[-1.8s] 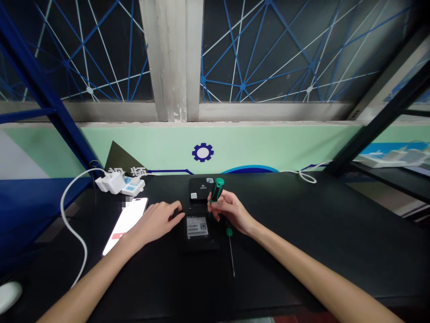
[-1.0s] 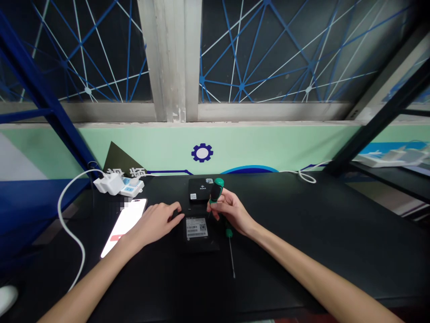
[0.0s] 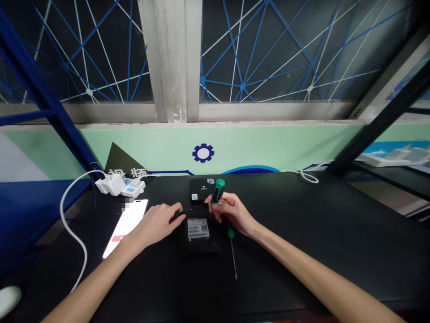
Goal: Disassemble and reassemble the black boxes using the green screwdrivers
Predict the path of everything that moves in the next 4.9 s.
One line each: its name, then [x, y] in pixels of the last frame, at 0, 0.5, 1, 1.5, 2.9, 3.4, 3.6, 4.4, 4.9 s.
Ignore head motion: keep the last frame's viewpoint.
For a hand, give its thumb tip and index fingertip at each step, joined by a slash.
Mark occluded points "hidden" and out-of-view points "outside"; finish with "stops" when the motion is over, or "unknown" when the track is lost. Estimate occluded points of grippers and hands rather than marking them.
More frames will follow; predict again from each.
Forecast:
green-handled screwdriver: [216, 196] [218, 195] [223, 191] [223, 201] [238, 209] [235, 211] [235, 212] [233, 216] [233, 216]
left hand: [183, 215]/[179, 217] [183, 215]/[180, 217] [183, 215]/[180, 217] [186, 216]/[187, 211] [192, 228]/[176, 222] [191, 222]/[185, 217] [192, 224]/[189, 217] [189, 215]/[193, 215] [188, 217]/[190, 215]
right hand: [212, 206]/[207, 202] [214, 204]/[210, 201] [222, 195]/[218, 194] [218, 195]/[216, 203] [222, 191]/[231, 198] [225, 196]/[229, 193] [225, 196]/[229, 193] [224, 193]/[232, 194] [222, 214]/[232, 216]

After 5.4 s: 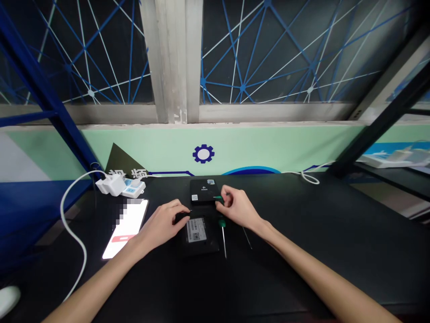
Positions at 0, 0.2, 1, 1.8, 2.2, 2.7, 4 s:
green-handled screwdriver: [222, 224] [224, 213] [225, 193] [225, 192] [223, 191] [221, 190] [206, 183]
left hand: [188, 216]/[191, 216] [188, 216]/[190, 215] [192, 219]/[191, 213] [198, 225]/[197, 213] [199, 224]/[198, 214] [197, 224]/[197, 214] [197, 221]/[196, 213]
right hand: [218, 205]/[228, 203] [222, 194]/[232, 192] [236, 180]/[234, 178] [237, 179]/[232, 179] [235, 178]/[229, 176] [234, 177]/[226, 172] [202, 160]/[206, 170]

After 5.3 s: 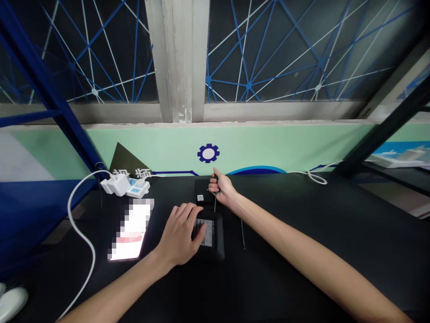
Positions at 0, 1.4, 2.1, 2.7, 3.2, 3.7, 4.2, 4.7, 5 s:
green-handled screwdriver: [216, 189] [212, 191] [226, 186] [231, 213] [231, 216] [231, 223] stops
black box cover with white label: [207, 235] [207, 235] [208, 233] [207, 232] [207, 232] [207, 232] [207, 232] [207, 232] [208, 226]
left hand: [204, 223]/[206, 213] [203, 221]/[203, 215] [204, 219]/[202, 216] [196, 212]/[192, 215] [193, 211]/[189, 216] [187, 210]/[186, 217] [184, 209]/[183, 217] [182, 208]/[182, 215] [181, 205]/[180, 213]
right hand: [213, 167]/[216, 175] [207, 167]/[210, 178] [223, 160]/[220, 170] [226, 189]/[229, 194] [229, 196]/[231, 199] [226, 196]/[231, 201] [213, 237]/[208, 215] [216, 258]/[202, 220] [218, 248]/[211, 217]

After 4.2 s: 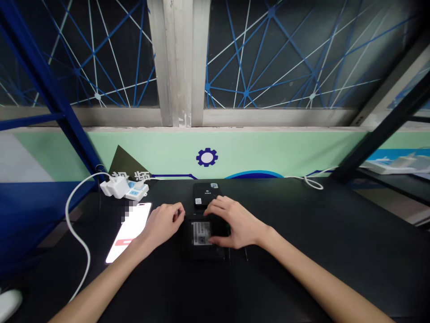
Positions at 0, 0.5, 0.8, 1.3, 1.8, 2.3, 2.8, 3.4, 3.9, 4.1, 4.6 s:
black box cover with white label: [204, 235] [203, 236] [205, 229] [211, 198] stops
green circuit board: hidden hidden [202, 238] [202, 238] [202, 238] [202, 238] [201, 237] [217, 206] [228, 196] [226, 200] [221, 205]
right hand: [210, 240]/[206, 218] [213, 262]/[199, 224] [215, 251]/[208, 221] [210, 211]/[221, 199] [215, 224]/[214, 224] [215, 228]/[215, 228] [214, 230]/[213, 228] [217, 204]/[218, 206] [223, 201]/[224, 201] [221, 203]/[224, 205] [218, 206]/[220, 207]

